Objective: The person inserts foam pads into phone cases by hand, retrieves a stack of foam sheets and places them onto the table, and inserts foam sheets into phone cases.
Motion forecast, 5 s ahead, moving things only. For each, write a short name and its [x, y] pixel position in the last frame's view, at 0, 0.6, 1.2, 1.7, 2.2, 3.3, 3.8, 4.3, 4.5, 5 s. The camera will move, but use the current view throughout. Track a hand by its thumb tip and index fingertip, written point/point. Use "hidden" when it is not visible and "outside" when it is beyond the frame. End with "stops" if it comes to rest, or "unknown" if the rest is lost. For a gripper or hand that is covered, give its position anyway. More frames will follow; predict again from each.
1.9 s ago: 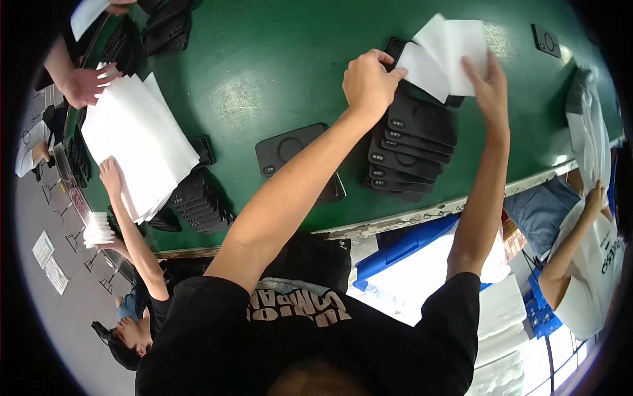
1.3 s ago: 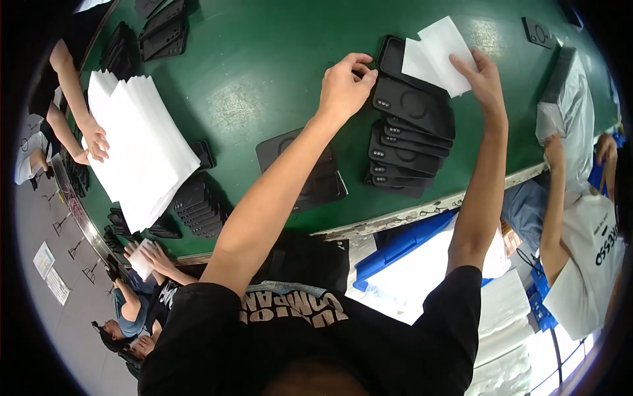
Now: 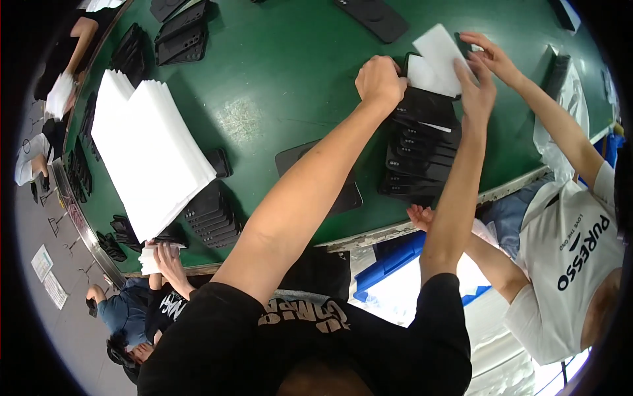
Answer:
thin bunch of white foam pads: [441, 57] [355, 174] [310, 218] [309, 217] [304, 221] [352, 210] [343, 162] [345, 179] [352, 171] [299, 124]
stack of large white foam sheets: [150, 153] [150, 153] [150, 153] [150, 153] [150, 153] [150, 153] [179, 165] [177, 151] [184, 154] [166, 169]
left hand: [401, 82]/[392, 76] [342, 132]/[347, 125] [275, 222]/[277, 219] [273, 225]/[279, 225] [266, 233]/[271, 233] [284, 231]/[284, 238] [198, 196]/[221, 190] [201, 191]/[220, 187] [203, 190]/[219, 188] [144, 215]/[169, 195]
right hand: [457, 62]/[462, 62] [372, 186]/[376, 175] [339, 205]/[345, 195] [342, 216]/[343, 208] [343, 219]/[342, 211] [375, 214]/[377, 212] [373, 178]/[373, 176] [373, 189]/[374, 190] [378, 184]/[379, 185] [326, 124]/[331, 124]

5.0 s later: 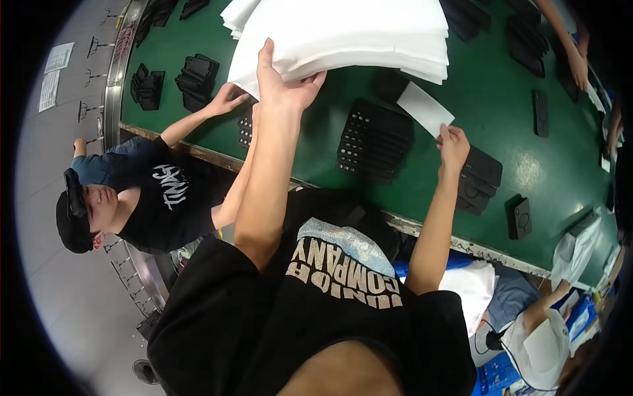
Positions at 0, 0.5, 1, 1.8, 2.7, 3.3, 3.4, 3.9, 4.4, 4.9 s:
thin bunch of white foam pads: [425, 109] [412, 98] [414, 95] hidden hidden hidden hidden hidden hidden hidden
stack of large white foam sheets: [341, 35] [346, 40] [352, 37] [351, 44] [367, 24] [361, 20] stops
thick bunch of white foam pads: hidden hidden hidden hidden hidden [487, 142] [464, 154] [461, 169] [498, 173] [384, 128]
small stack of white foam pads: hidden hidden hidden hidden hidden [493, 46] [460, 47] outside [216, 26] [226, 3]
left hand: [273, 43]/[293, 56] [274, 42]/[296, 52] [281, 37]/[301, 50] [314, 70]/[318, 78] [435, 48]/[438, 28] [433, 39]/[434, 32] [448, 72]/[439, 63] outside [211, 29]/[214, 38] [374, 117]/[355, 82]
right hand: [446, 125]/[444, 128] [432, 110]/[441, 111] [425, 105]/[434, 90] [479, 98]/[450, 87] [439, 95]/[441, 106] [476, 172]/[494, 157] [457, 186]/[474, 161] [466, 200]/[463, 188] [498, 200]/[490, 186] [366, 173]/[387, 148]

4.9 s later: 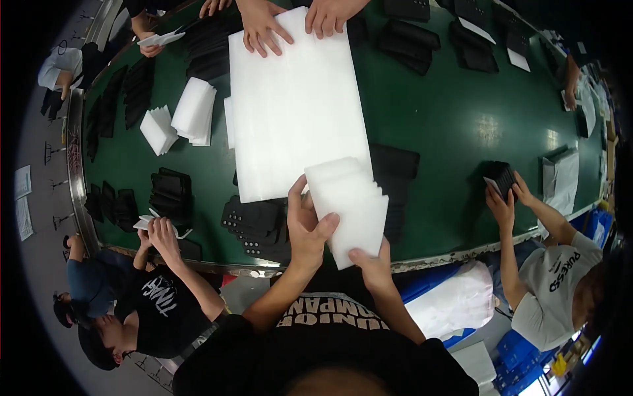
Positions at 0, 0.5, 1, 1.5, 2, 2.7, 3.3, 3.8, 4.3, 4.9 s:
thick bunch of white foam pads: [348, 210] [449, 183] [480, 124] [463, 135] [433, 181] [431, 131] [488, 186] [490, 210] [481, 214] [271, 218]
left hand: [336, 216]/[308, 176] [410, 174]/[408, 156] [403, 177]/[382, 161] [376, 180]/[371, 172] [377, 189]/[372, 177] [392, 157]/[379, 142] [429, 195]/[438, 172] [392, 230]/[394, 215] [292, 255]/[292, 250] [284, 236]/[248, 198]
right hand: [346, 252]/[357, 218] [422, 215]/[449, 196] [472, 152]/[475, 143] [451, 165]/[459, 151] [426, 234]/[429, 198] [431, 160]/[437, 148] [471, 202]/[490, 193] [470, 226]/[491, 218] [463, 225]/[493, 227] [281, 262]/[285, 216]

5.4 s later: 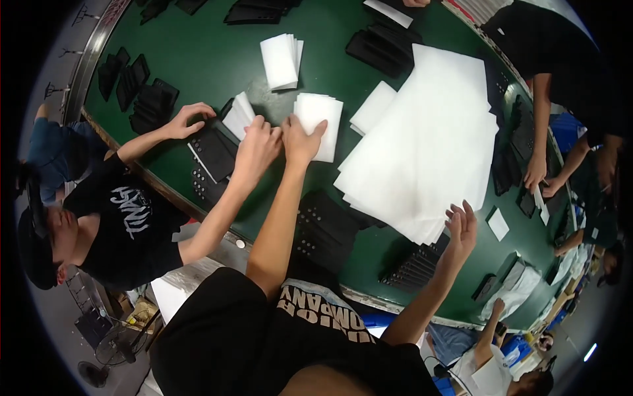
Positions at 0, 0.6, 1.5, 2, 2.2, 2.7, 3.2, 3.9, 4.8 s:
stack of large white foam sheets: [425, 144] [424, 136] [424, 160] [462, 204] [461, 152] [188, 1] [194, 48] [186, 31] [186, 31]
thick bunch of white foam pads: [318, 126] [306, 131] [306, 131] [306, 131] [306, 131] [306, 131] [306, 131] [309, 126] [412, 198]
black phone case: hidden hidden hidden hidden hidden [365, 199] [365, 199] [365, 199] [363, 175]
left hand: [322, 124]/[291, 116] [387, 126]/[357, 115] [405, 180]/[387, 153] [394, 256]/[391, 190] [364, 232]/[352, 135] [110, 44]/[128, 38] [183, 75]/[184, 84] [306, 121]/[299, 123] [347, 174]/[341, 157]
right hand: [456, 215]/[462, 201] [472, 177]/[471, 176] [452, 221]/[453, 208] [449, 279]/[458, 255] [463, 249]/[470, 219] outside [326, 29]/[332, 29] [311, 119]/[330, 119] [403, 217]/[411, 209]

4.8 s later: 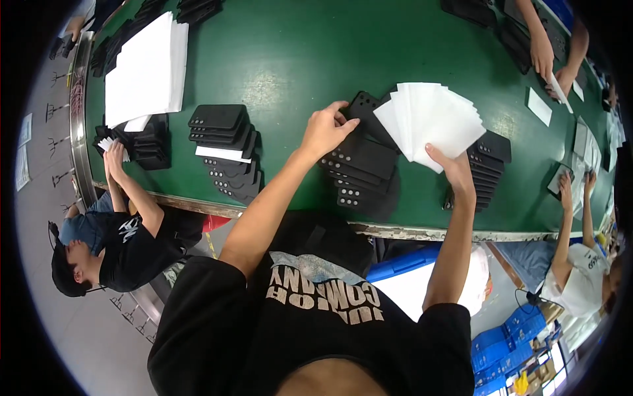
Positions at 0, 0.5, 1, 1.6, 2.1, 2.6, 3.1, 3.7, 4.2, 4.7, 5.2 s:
thick bunch of white foam pads: [430, 122] [467, 109] [409, 103] [442, 93] [387, 123] [340, 125] [323, 116] [328, 133] [318, 115] [322, 98] [416, 107]
black phone case: [370, 117] [383, 125] [375, 154] [375, 154] hidden hidden hidden hidden hidden hidden hidden
stack of black phone cases: [219, 124] [219, 124] [219, 124] [219, 124] [219, 124] [230, 129] [246, 114] [249, 126] [257, 122] [259, 111] [246, 127]
left hand: [354, 123]/[343, 109] [352, 128]/[347, 118] [358, 116]/[360, 107] [382, 100]/[384, 94] [266, 182]/[261, 171] [250, 147]/[244, 119] [254, 114]/[248, 94] [260, 146]/[249, 113] [251, 129]/[260, 104] [269, 122]/[264, 97] [264, 113]/[259, 110]
right hand: [428, 144]/[436, 134] [449, 129]/[459, 120] [401, 123]/[418, 113] [434, 111]/[448, 108] [386, 152]/[399, 134] [335, 143]/[354, 132] [328, 135]/[337, 122] [334, 148]/[335, 137] [325, 125]/[329, 113] [329, 105]/[327, 96] [399, 129]/[415, 120]

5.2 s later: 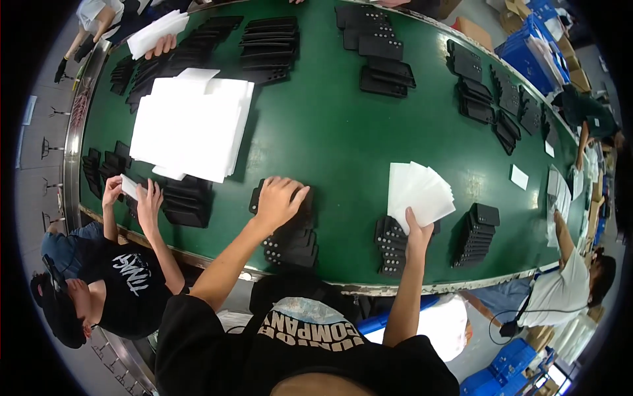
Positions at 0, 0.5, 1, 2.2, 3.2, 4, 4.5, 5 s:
thick bunch of white foam pads: [418, 195] [429, 173] [475, 161] [435, 137] [219, 103] [437, 151] [414, 126] [422, 137]
small pile of black phone cases: [387, 78] [392, 73] [402, 135] [392, 129] [392, 129] [392, 129] [397, 124] [402, 120]
black phone case: hidden hidden hidden hidden [388, 169] [382, 142] [391, 135] [391, 135]
black phone case: hidden hidden hidden hidden hidden hidden [396, 132] [372, 160]
left hand: [305, 192]/[298, 188] [387, 91]/[401, 72] [409, 144]/[385, 120] [360, 119]/[362, 111] [366, 149]/[374, 138] [379, 129]/[376, 120] [391, 121]/[383, 114] [386, 124]/[387, 119]
right hand: [405, 211]/[415, 203] [420, 184]/[430, 181] [464, 173]/[469, 170] [436, 149]/[440, 151] [221, 126]/[229, 113] [438, 162]/[441, 160] [417, 137]/[424, 133] [424, 145]/[430, 144]

